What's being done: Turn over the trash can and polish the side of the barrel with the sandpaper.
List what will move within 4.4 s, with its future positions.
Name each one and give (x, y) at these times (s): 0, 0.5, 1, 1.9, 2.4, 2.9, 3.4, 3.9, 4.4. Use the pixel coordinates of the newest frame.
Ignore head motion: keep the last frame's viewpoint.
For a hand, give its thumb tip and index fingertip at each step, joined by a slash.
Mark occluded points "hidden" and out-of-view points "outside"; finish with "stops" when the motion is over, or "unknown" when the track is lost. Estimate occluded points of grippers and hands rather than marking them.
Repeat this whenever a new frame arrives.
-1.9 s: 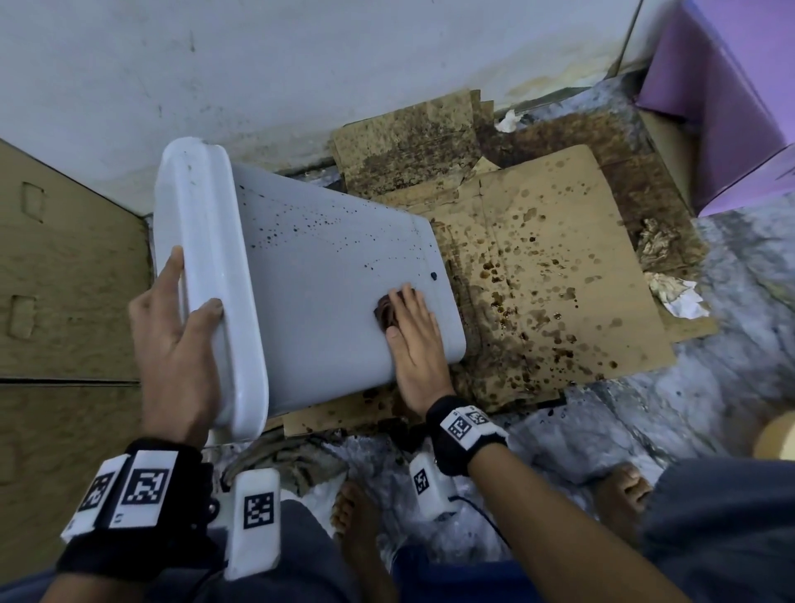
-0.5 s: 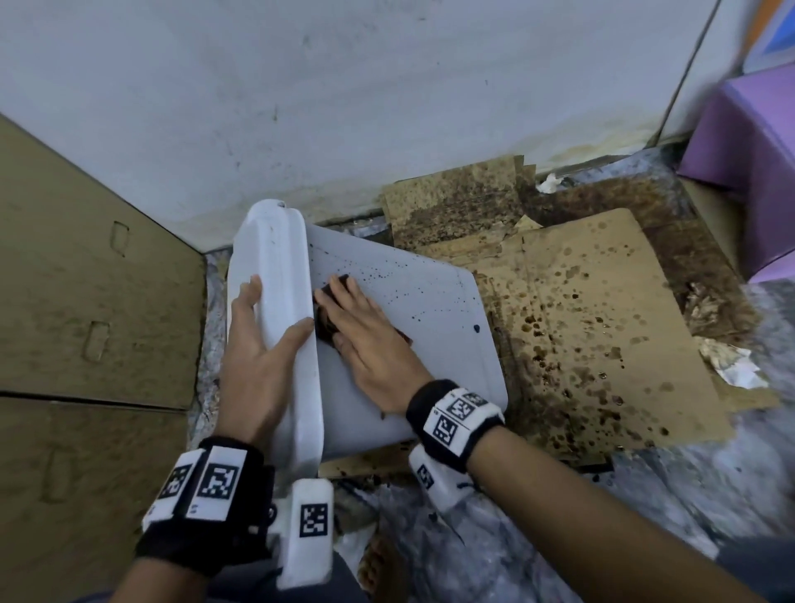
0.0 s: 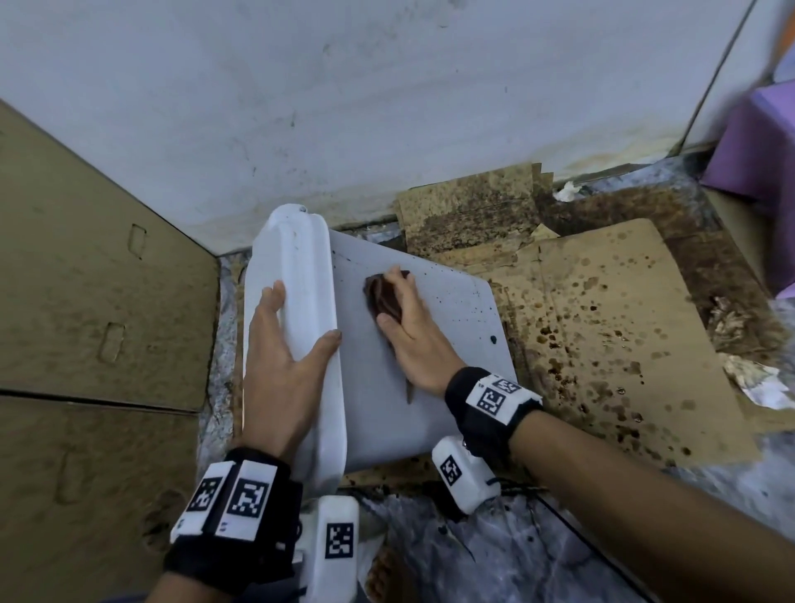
folded dark brown sandpaper: (383, 296) (368, 253) (359, 249) (398, 316) (389, 329) (387, 338) (477, 308) (474, 284) (384, 275)
right hand: (379, 312)/(379, 273) (366, 265)/(368, 227) (361, 265)/(361, 230) (397, 342)/(399, 298) (386, 355)/(388, 308) (392, 368)/(388, 323) (471, 320)/(479, 295) (470, 293)/(476, 272) (388, 292)/(387, 255)

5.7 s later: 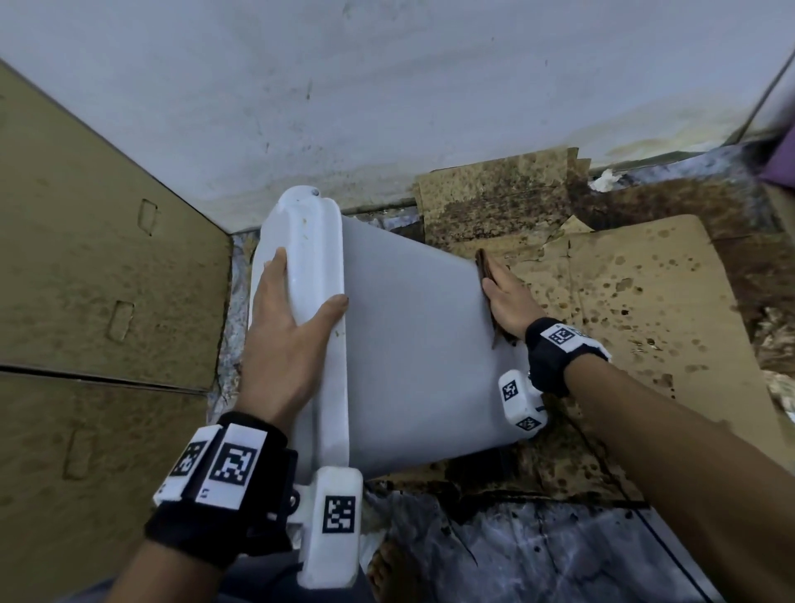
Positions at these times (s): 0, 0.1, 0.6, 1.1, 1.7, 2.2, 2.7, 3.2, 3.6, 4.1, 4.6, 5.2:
gray trash can with white lid: (388, 339) (386, 341) (380, 347) (384, 347) (394, 379) (434, 465) (470, 527) (474, 499) (482, 498) (480, 511) (480, 505) (476, 503)
folded dark brown sandpaper: (483, 274) (471, 271) (351, 239) (483, 270) (547, 291) (472, 306) (443, 405) (443, 389) (468, 400) (449, 381) (426, 385) (573, 412)
left hand: (340, 293)/(281, 243) (337, 290)/(282, 246) (332, 293)/(282, 253) (329, 299)/(279, 254) (327, 360)/(268, 281) (361, 464)/(348, 328) (377, 350)/(322, 276) (402, 317)/(350, 251) (408, 325)/(375, 259) (400, 342)/(374, 272) (391, 328)/(380, 282) (396, 346)/(370, 270)
right hand: (484, 278)/(484, 255) (476, 277)/(468, 249) (360, 247)/(351, 211) (482, 266)/(477, 270) (557, 265)/(553, 258) (467, 296)/(454, 266) (457, 420)/(454, 355) (470, 410)/(461, 346) (487, 431)/(472, 355) (457, 412)/(454, 347) (419, 414)/(417, 349) (580, 444)/(568, 390)

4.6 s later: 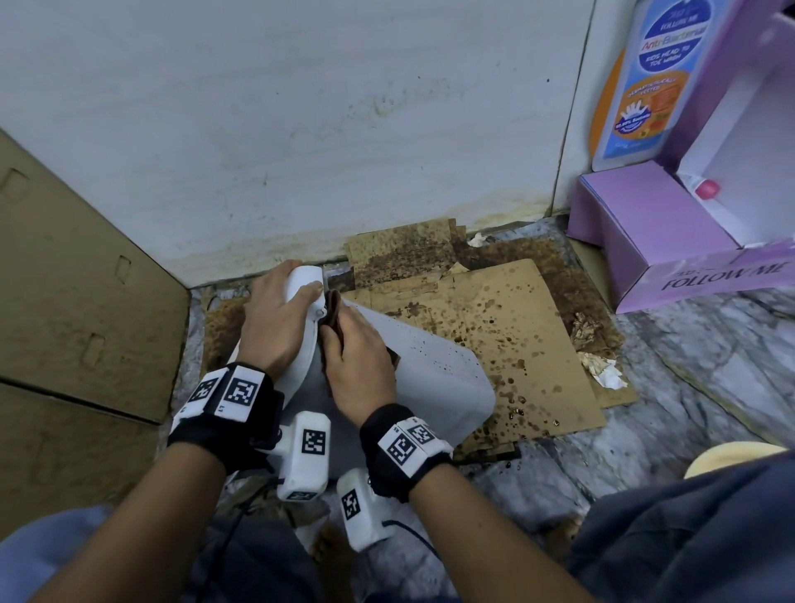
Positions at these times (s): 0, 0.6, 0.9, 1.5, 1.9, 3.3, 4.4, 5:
folded dark brown sandpaper: (332, 313) (426, 348) (340, 325) (413, 336) (330, 325) (439, 351) (475, 360) (321, 286)
right hand: (327, 324)/(328, 298) (426, 358)/(427, 341) (340, 341)/(343, 312) (422, 338)/(404, 340) (321, 337)/(326, 306) (440, 358)/(442, 342) (479, 366)/(475, 360) (330, 305)/(317, 297)

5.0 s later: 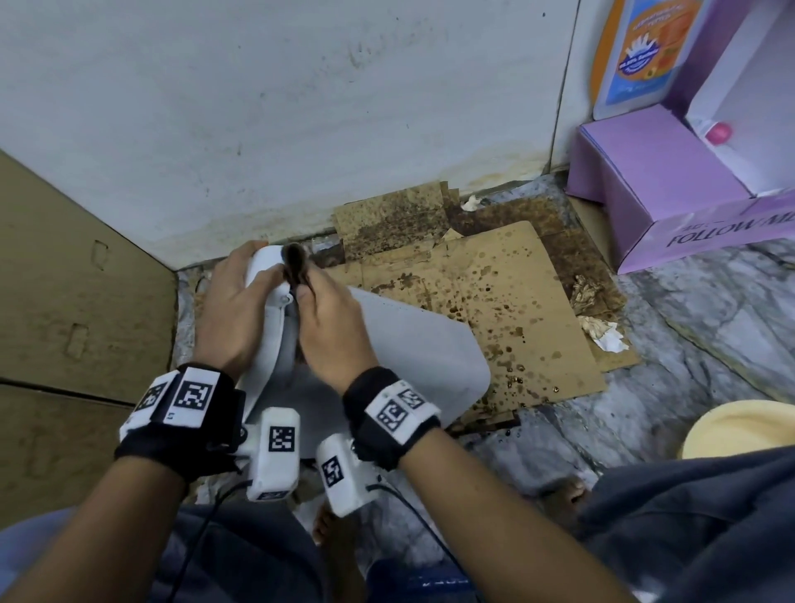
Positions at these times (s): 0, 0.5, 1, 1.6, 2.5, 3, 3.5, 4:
gray trash can with white lid: (350, 363) (341, 364) (340, 368) (339, 368) (336, 365) (335, 368) (340, 367) (345, 378)
folded dark brown sandpaper: (294, 264) (329, 294) (330, 294) (377, 297) (414, 307) (399, 306) (385, 311) (451, 327)
left hand: (275, 267)/(272, 242) (266, 274)/(265, 247) (262, 283)/(254, 252) (262, 285)/(261, 258) (263, 279)/(266, 255) (256, 285)/(255, 254) (258, 286)/(260, 257) (256, 301)/(253, 271)
right hand: (305, 283)/(291, 276) (336, 303)/(330, 298) (332, 310)/(330, 284) (376, 308)/(373, 298) (411, 320)/(408, 310) (398, 319)/(391, 309) (386, 326)/(377, 303) (454, 335)/(447, 340)

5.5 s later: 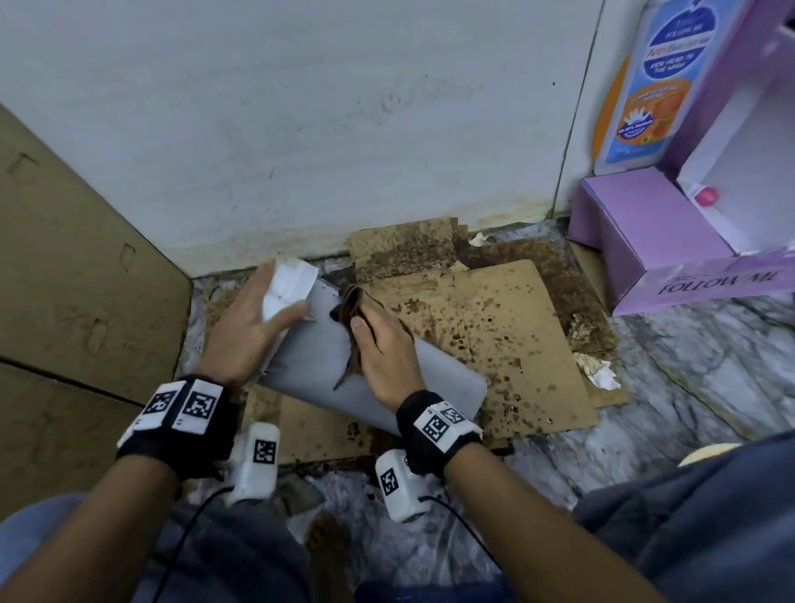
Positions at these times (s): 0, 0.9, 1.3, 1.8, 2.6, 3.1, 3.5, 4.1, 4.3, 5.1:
gray trash can with white lid: (358, 352) (359, 357) (362, 352) (351, 354) (342, 360) (333, 361) (330, 363) (338, 365) (347, 364) (339, 354)
folded dark brown sandpaper: (352, 311) (369, 311) (337, 294) (392, 335) (422, 372) (358, 347) (418, 371) (358, 337) (393, 353) (342, 302)
left hand: (311, 299)/(274, 255) (314, 293)/(303, 276) (317, 295)/(309, 273) (314, 290)/(308, 267) (290, 302)/(286, 277) (261, 301)/(261, 287) (269, 305)/(269, 282) (307, 316)/(284, 283) (322, 309)/(303, 280) (306, 306)/(291, 279)
right hand: (356, 317)/(351, 299) (370, 323)/(366, 312) (338, 307)/(333, 285) (400, 340)/(392, 327) (429, 381)/(425, 367) (366, 362)/(364, 335) (425, 381)/(418, 370) (360, 351)/(362, 326) (394, 368)/(396, 349) (339, 316)/(343, 291)

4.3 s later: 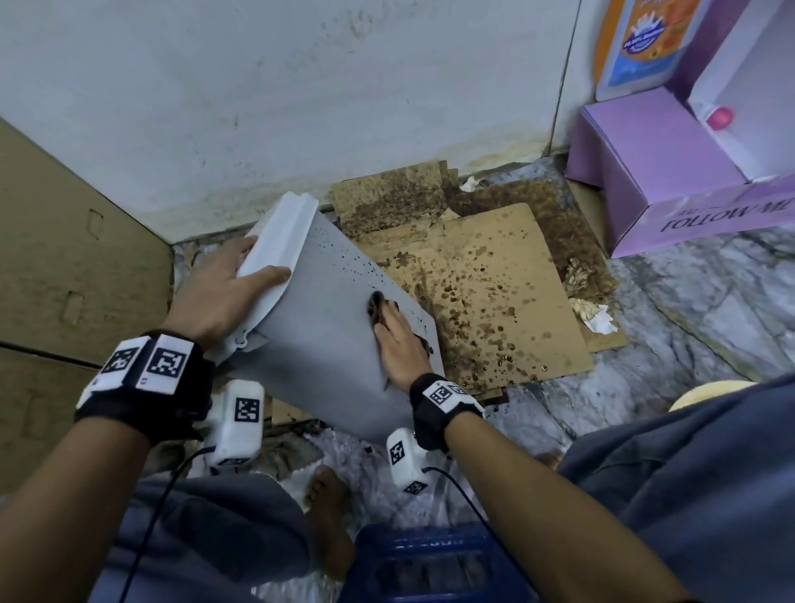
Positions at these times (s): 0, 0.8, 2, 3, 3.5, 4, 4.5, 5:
gray trash can with white lid: (323, 321) (314, 311) (314, 317) (313, 323) (298, 326) (314, 332) stops
folded dark brown sandpaper: (376, 308) (317, 256) (400, 332) (280, 287) (298, 252) (316, 268) (337, 292) (292, 286)
left hand: (286, 263)/(267, 233) (270, 261)/(255, 233) (252, 262)/(245, 236) (255, 267)/(245, 242) (254, 282)/(244, 249) (280, 290)/(253, 267) (268, 284)/(242, 258) (268, 280)/(241, 256)
right hand: (377, 324)/(380, 304) (313, 271)/(317, 244) (402, 345)/(403, 322) (283, 306)/(280, 270) (294, 267)/(300, 238) (308, 282)/(313, 250) (332, 305)/(336, 277) (287, 302)/(285, 271)

